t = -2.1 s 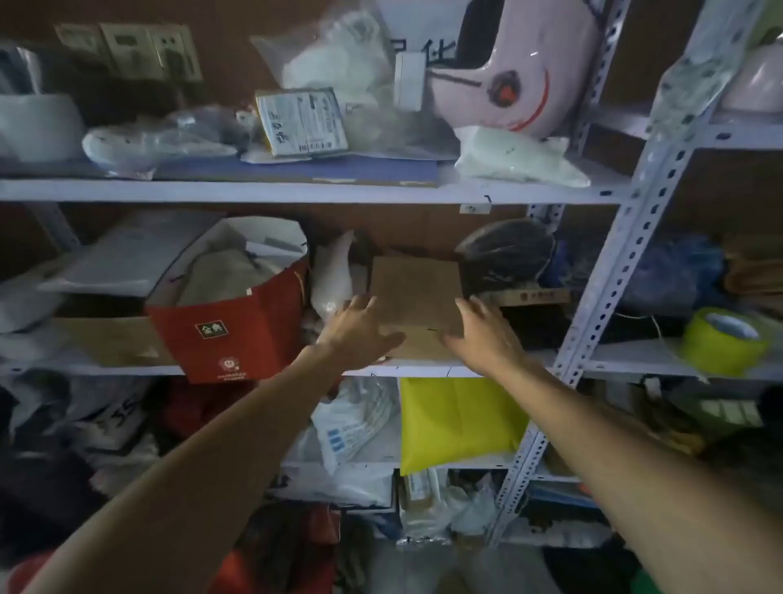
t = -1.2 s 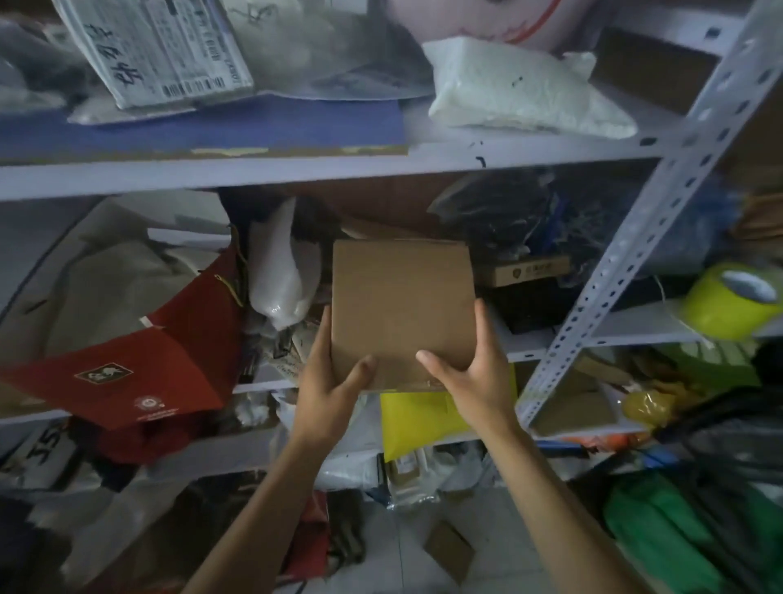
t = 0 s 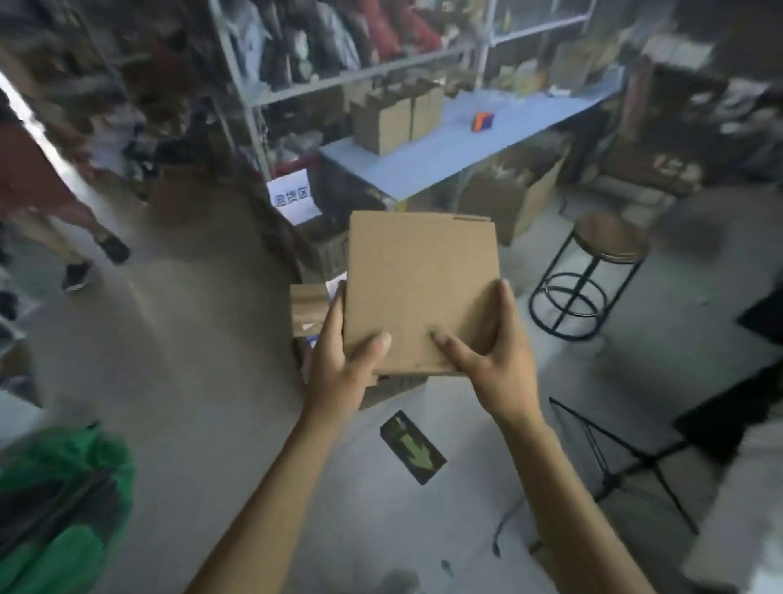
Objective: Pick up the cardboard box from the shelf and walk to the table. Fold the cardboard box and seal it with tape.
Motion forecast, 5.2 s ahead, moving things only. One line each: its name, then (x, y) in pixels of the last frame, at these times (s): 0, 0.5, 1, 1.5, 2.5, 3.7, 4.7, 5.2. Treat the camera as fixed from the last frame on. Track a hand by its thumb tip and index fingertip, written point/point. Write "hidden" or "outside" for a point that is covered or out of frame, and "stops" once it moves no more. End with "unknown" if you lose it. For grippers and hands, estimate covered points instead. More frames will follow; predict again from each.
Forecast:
closed brown cardboard box: (422, 291) (497, 166) (543, 120) (522, 91) (463, 97) (455, 124) (466, 119) (464, 120)
left hand: (387, 335)/(352, 283) (467, 191)/(454, 160) (518, 138)/(504, 120) (507, 108)/(489, 97) (463, 110)/(447, 108) (456, 124)/(431, 124) (448, 114)/(448, 115) (445, 114)/(443, 114)
right hand: (437, 332)/(499, 280) (500, 194)/(552, 173) (544, 141)/(584, 129) (527, 104)/(547, 96) (472, 103)/(469, 93) (456, 120)/(463, 126) (451, 114)/(452, 112) (453, 112)/(454, 112)

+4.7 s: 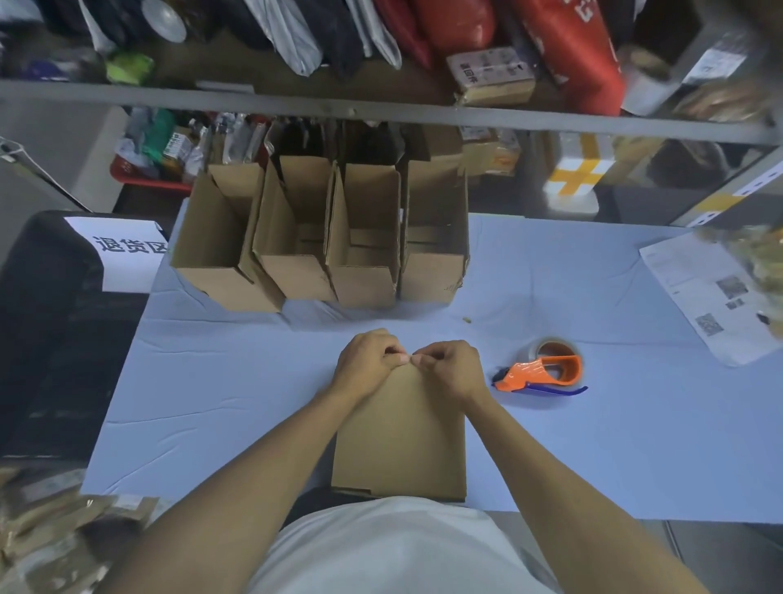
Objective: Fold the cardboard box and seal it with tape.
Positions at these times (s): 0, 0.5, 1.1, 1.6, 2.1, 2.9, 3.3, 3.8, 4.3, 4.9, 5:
closed brown cardboard box: (401, 431) (404, 421) (390, 388) stops
orange and blue tape dispenser: (542, 371) (542, 371) (536, 372) (515, 378) (482, 376) (517, 382) (535, 391) (502, 392) (503, 378) (488, 398) (487, 398)
left hand: (402, 357)/(400, 360) (400, 345)/(401, 340) (436, 412)/(427, 356) (452, 345)/(463, 344) (441, 354)/(445, 356) (432, 360)/(431, 357) (426, 370)/(419, 367) (456, 370)/(440, 378) (446, 396)/(454, 394) (443, 384)/(448, 379) (441, 388)/(444, 381)
right hand: (417, 357)/(414, 360) (432, 350)/(429, 356) (552, 396)/(550, 363) (514, 390)/(518, 355) (482, 413)/(489, 368) (529, 416)/(523, 374) (550, 422)/(540, 385) (526, 419)/(514, 387) (514, 405)/(510, 370) (494, 429)/(486, 383) (493, 433)/(486, 383)

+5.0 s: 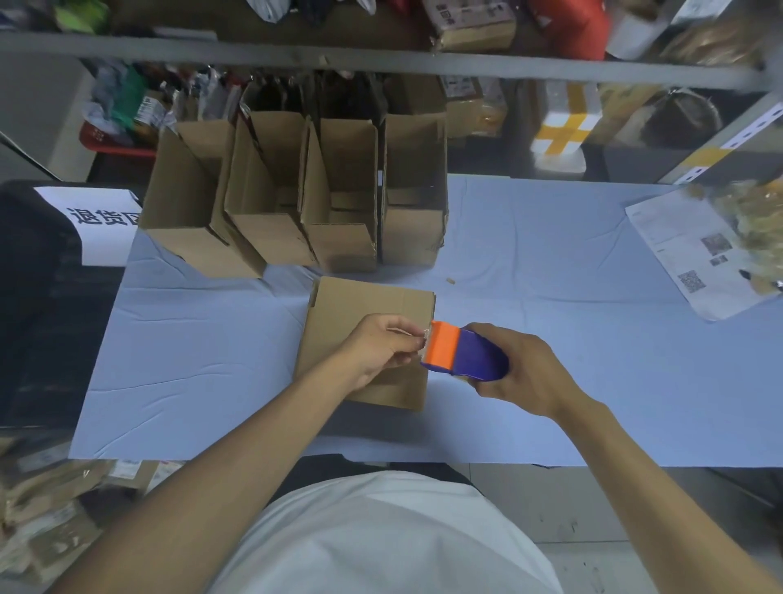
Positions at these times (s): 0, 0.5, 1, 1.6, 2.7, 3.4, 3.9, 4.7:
closed brown cardboard box: (366, 343) (366, 343) (366, 343) (369, 343) (352, 338) (372, 395) (375, 390) (374, 370)
orange and blue tape dispenser: (466, 352) (485, 369) (497, 378) (479, 375) (485, 343) (473, 368) stops
left hand: (419, 342)/(423, 336) (412, 353)/(413, 344) (397, 354)/(397, 346) (399, 355)/(419, 356) (404, 395)/(408, 361) (333, 346)/(337, 360) (364, 345)/(365, 343) (358, 320)/(361, 321)
right hand: (470, 383)/(463, 335) (488, 396)/(475, 347) (505, 403)/(489, 361) (489, 400)/(474, 360) (452, 351)/(442, 315) (395, 339)/(395, 332) (375, 337)/(374, 340) (381, 327)/(383, 319)

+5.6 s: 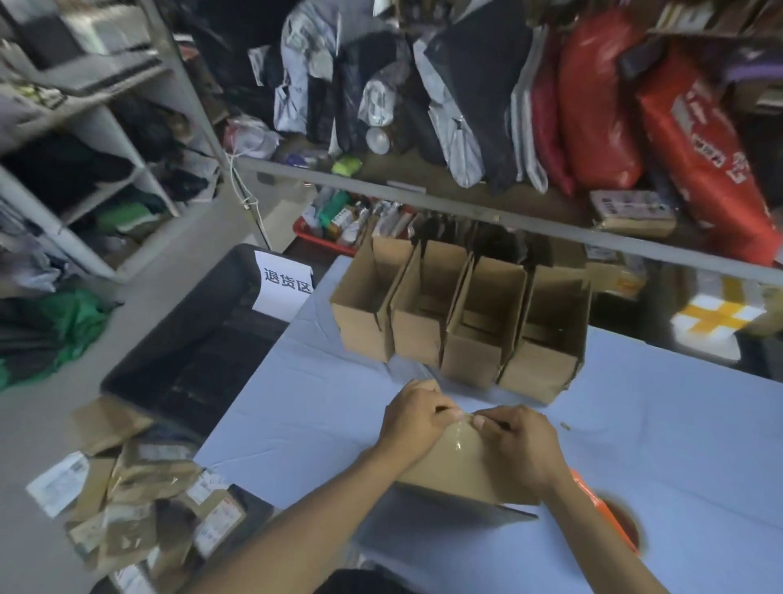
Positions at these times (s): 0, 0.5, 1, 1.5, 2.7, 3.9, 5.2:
closed brown cardboard box: (462, 463) (452, 458) (456, 455) (448, 446) (433, 464) (454, 525) (450, 460)
orange and blue tape dispenser: (609, 517) (609, 517) (609, 517) (609, 517) (590, 505) (588, 515) (577, 485)
left hand: (461, 408)/(459, 415) (439, 402)/(437, 409) (465, 489)/(462, 398) (411, 432)/(413, 428) (515, 498)/(513, 435) (466, 446)/(465, 448) (505, 507)/(515, 434)
right hand: (476, 418)/(466, 423) (464, 410)/(459, 412) (484, 402)/(472, 398) (475, 479)/(490, 465) (563, 527)/(590, 511) (485, 452)/(482, 450) (595, 509)/(588, 478)

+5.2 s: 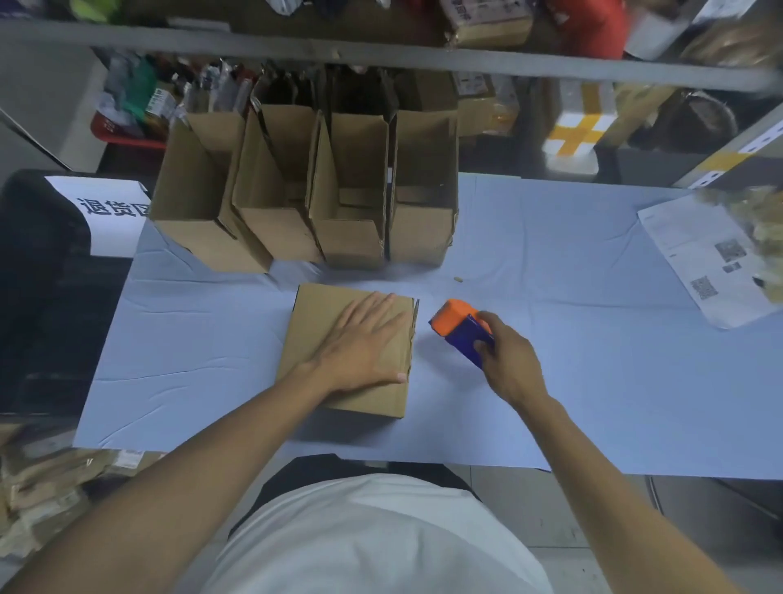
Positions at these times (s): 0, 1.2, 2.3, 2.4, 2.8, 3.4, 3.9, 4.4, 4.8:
orange and blue tape dispenser: (466, 332) (473, 361) (476, 376) (473, 364) (455, 353) (464, 379) (452, 379) (471, 397) (471, 386)
left hand: (407, 373)/(406, 305) (381, 327)/(379, 333) (415, 358)/(405, 354) (412, 360)/(408, 352) (411, 342)/(413, 348) (378, 355)/(378, 359) (375, 350)/(375, 341) (382, 353)/(394, 350) (385, 345)/(384, 351)
right hand: (485, 346)/(477, 321) (482, 388)/(475, 348) (477, 390)/(478, 371) (481, 389)/(477, 361) (458, 385)/(454, 341) (473, 410)/(462, 365) (466, 406)/(456, 371) (472, 409)/(475, 389) (473, 407)/(479, 382)

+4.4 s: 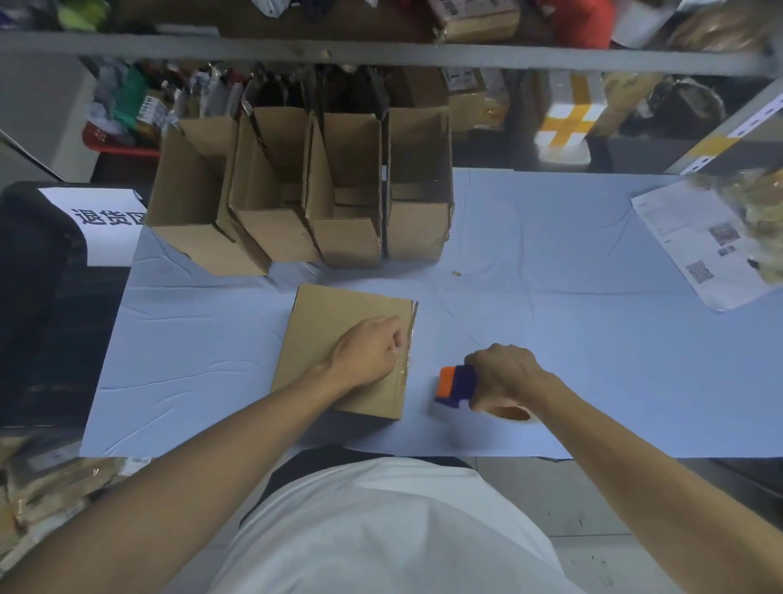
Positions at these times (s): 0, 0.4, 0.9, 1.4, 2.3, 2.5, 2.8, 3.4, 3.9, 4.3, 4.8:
orange and blue tape dispenser: (475, 388) (475, 378) (450, 369) (441, 357) (435, 355) (433, 356) (430, 359) (475, 367) (457, 366) (454, 389) (466, 369)
left hand: (385, 349)/(396, 345) (388, 341)/(387, 346) (395, 341)/(380, 333) (393, 340)/(399, 349) (401, 356)/(414, 353) (400, 358)/(414, 358) (383, 357)/(398, 365) (366, 345)/(364, 357) (360, 344)/(343, 341) (396, 359)/(400, 361) (398, 357)/(419, 346)
right hand: (476, 400)/(478, 380) (477, 399)/(481, 373) (460, 397)/(453, 359) (453, 385)/(441, 345) (441, 386)/(430, 339) (438, 387)/(427, 340) (438, 394)/(426, 342) (490, 393)/(473, 352) (473, 392)/(462, 357) (456, 404)/(456, 382) (473, 393)/(474, 364)

